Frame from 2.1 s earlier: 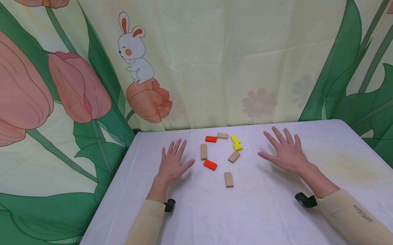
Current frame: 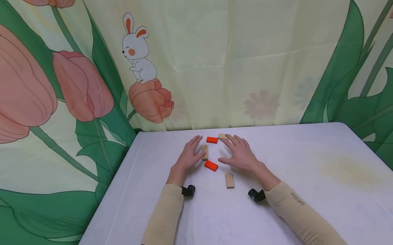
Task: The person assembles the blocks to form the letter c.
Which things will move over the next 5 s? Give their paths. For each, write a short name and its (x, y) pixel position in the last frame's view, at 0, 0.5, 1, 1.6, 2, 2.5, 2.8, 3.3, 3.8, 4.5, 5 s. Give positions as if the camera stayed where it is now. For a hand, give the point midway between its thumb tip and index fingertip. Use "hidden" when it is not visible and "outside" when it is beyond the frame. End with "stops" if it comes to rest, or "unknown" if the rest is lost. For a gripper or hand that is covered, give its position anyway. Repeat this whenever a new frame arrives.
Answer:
left hand: (206, 144) (207, 148) (207, 151) (207, 153) (210, 152) (213, 150) (213, 150) unknown
right hand: (222, 149) (215, 158) (213, 166) (214, 169) (216, 167) (218, 164) stops

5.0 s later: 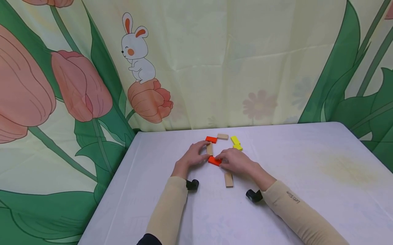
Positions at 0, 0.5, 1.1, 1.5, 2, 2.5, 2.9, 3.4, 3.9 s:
right hand: (220, 163) (219, 164) (222, 163) (228, 163) (236, 163) (241, 163) (237, 164) (230, 175) (230, 181)

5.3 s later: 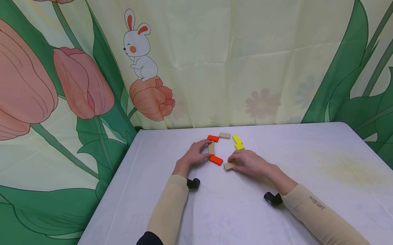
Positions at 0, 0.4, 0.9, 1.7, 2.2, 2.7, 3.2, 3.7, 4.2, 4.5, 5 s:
right hand: (233, 167) (232, 166) (235, 165) (235, 167) (235, 166) (235, 166) (235, 166) (237, 163) (242, 157) (246, 156) (249, 157)

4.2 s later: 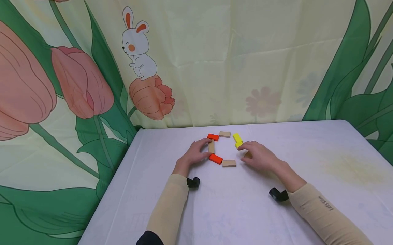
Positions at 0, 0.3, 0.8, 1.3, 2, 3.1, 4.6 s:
plain wooden block: (248, 155) (248, 155) (249, 155) (249, 155) (246, 156) (241, 160) (241, 159)
right hand: (243, 156) (246, 155) (249, 156) (251, 157) (246, 158) (241, 162) (242, 156)

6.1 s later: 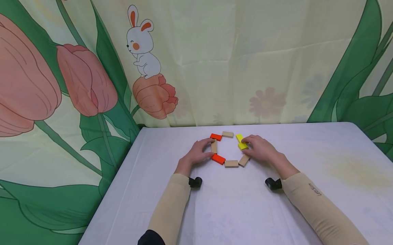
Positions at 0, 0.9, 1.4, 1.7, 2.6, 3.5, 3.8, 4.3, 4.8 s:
right hand: (245, 147) (248, 149) (250, 151) (250, 151) (250, 151) (247, 142) (241, 138) (230, 133) (222, 133)

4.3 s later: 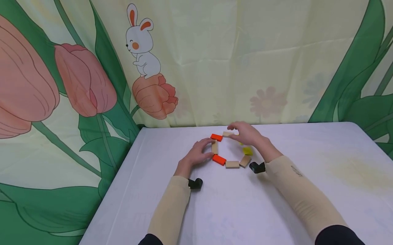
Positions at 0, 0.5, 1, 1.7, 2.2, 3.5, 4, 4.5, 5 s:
right hand: (231, 134) (223, 133) (219, 137) (220, 137) (223, 136) stops

